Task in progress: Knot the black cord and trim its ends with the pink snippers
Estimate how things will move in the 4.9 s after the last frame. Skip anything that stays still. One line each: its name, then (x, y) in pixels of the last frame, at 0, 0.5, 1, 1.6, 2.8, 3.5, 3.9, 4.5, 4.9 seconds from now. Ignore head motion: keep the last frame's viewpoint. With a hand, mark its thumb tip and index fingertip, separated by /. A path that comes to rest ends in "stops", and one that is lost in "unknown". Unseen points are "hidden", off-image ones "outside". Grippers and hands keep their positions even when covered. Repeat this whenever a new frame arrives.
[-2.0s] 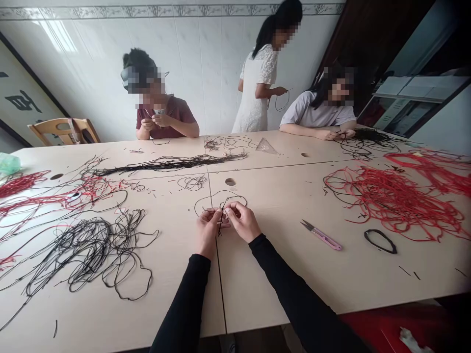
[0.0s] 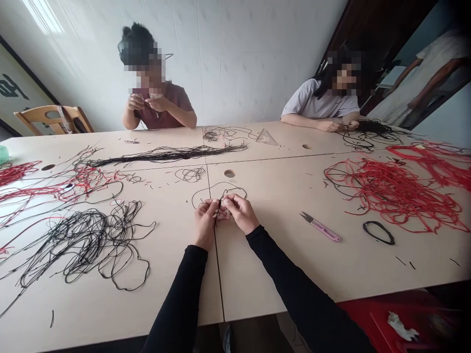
left hand: (220, 199)/(219, 203) (226, 203)/(224, 204) (225, 202)/(226, 205) (227, 203)/(227, 206) (227, 203)/(229, 206) (228, 204)/(228, 206) (227, 204)/(228, 206) (227, 203)/(228, 206) (225, 202)/(223, 203)

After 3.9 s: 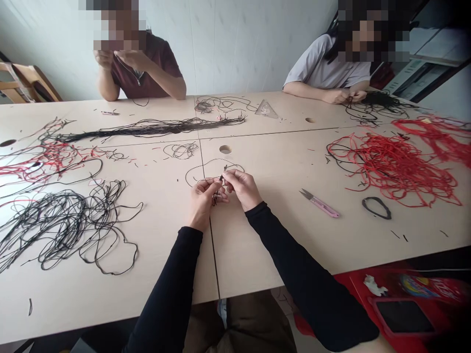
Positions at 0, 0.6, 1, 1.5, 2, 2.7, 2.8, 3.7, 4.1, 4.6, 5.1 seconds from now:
left hand: (223, 179)/(224, 183) (223, 179)/(224, 183) (220, 178)/(218, 180) (217, 176)/(214, 177) (217, 178)/(214, 177) (221, 179)/(220, 177) stops
right hand: (223, 171)/(225, 180) (222, 172)/(223, 181) (220, 174)/(221, 180) (221, 175)/(220, 178) (220, 178)/(220, 179) (222, 179)/(223, 183) (221, 179)/(223, 184) (221, 179)/(222, 179) (223, 177)/(223, 180) (222, 179)/(222, 180) (221, 181)/(222, 182)

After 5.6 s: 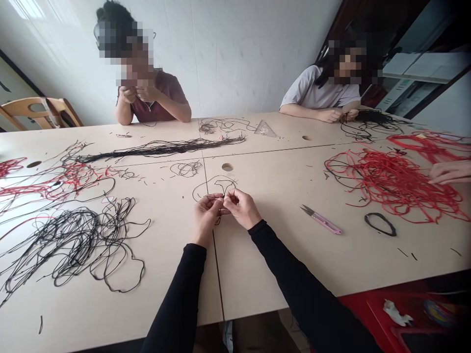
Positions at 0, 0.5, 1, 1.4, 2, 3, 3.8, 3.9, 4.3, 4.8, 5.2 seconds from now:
right hand: (224, 200)/(228, 202) (225, 199)/(225, 200) (225, 202)/(227, 203) (226, 200)/(228, 201) (224, 198)/(225, 199) (230, 187)/(225, 197) (225, 193)/(224, 196) stops

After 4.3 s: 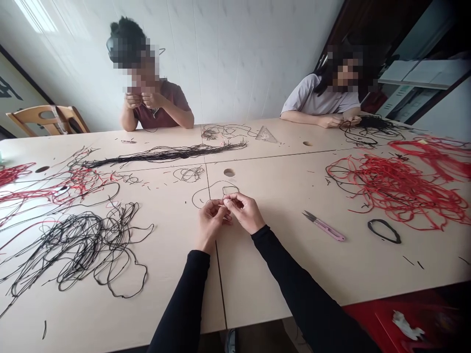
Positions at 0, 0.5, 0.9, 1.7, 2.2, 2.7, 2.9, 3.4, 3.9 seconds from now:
left hand: (229, 204)/(226, 203) (224, 199)/(224, 206) (227, 200)/(226, 206) (201, 196)/(201, 202) (215, 197)/(217, 202) (221, 199)/(221, 204) (220, 199)/(220, 203) (219, 199)/(220, 203) (224, 199)/(222, 208)
right hand: (226, 200)/(224, 201) (227, 198)/(226, 200) (227, 198)/(227, 201) (266, 185)/(260, 190) (229, 198)/(227, 188) (225, 202)/(227, 185) (226, 202)/(226, 190) (226, 201)/(235, 199) (228, 199)/(233, 199)

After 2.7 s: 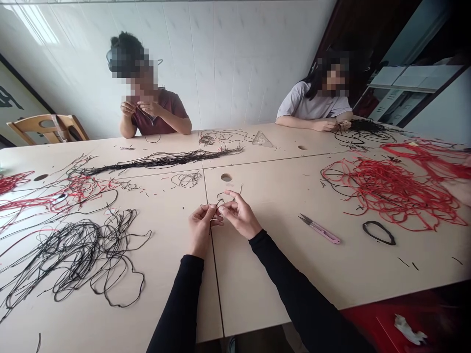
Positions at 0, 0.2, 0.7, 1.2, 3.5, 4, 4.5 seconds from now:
pink snippers: (320, 228) (320, 228) (320, 228) (320, 228) (320, 228) (316, 226) (312, 223)
right hand: (221, 208)/(223, 191) (222, 208)/(223, 195) (223, 207)/(232, 205) (224, 205)/(229, 205) unknown

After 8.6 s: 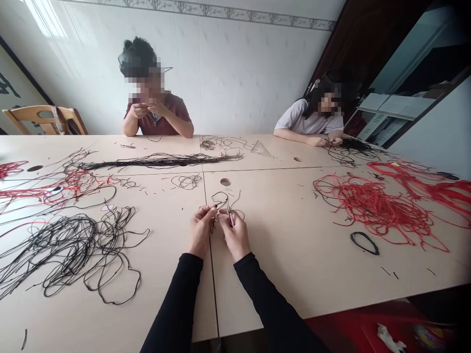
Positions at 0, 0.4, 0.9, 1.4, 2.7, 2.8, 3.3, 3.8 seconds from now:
left hand: (217, 209)/(216, 207) (220, 210)/(220, 207) (225, 210)/(226, 211) (214, 206)/(215, 212) (220, 208)/(218, 210) (220, 208)/(219, 211) (215, 207)/(215, 210) (209, 206)/(208, 207)
right hand: (219, 214)/(218, 212) (224, 210)/(222, 213) (227, 211)/(227, 220) unknown

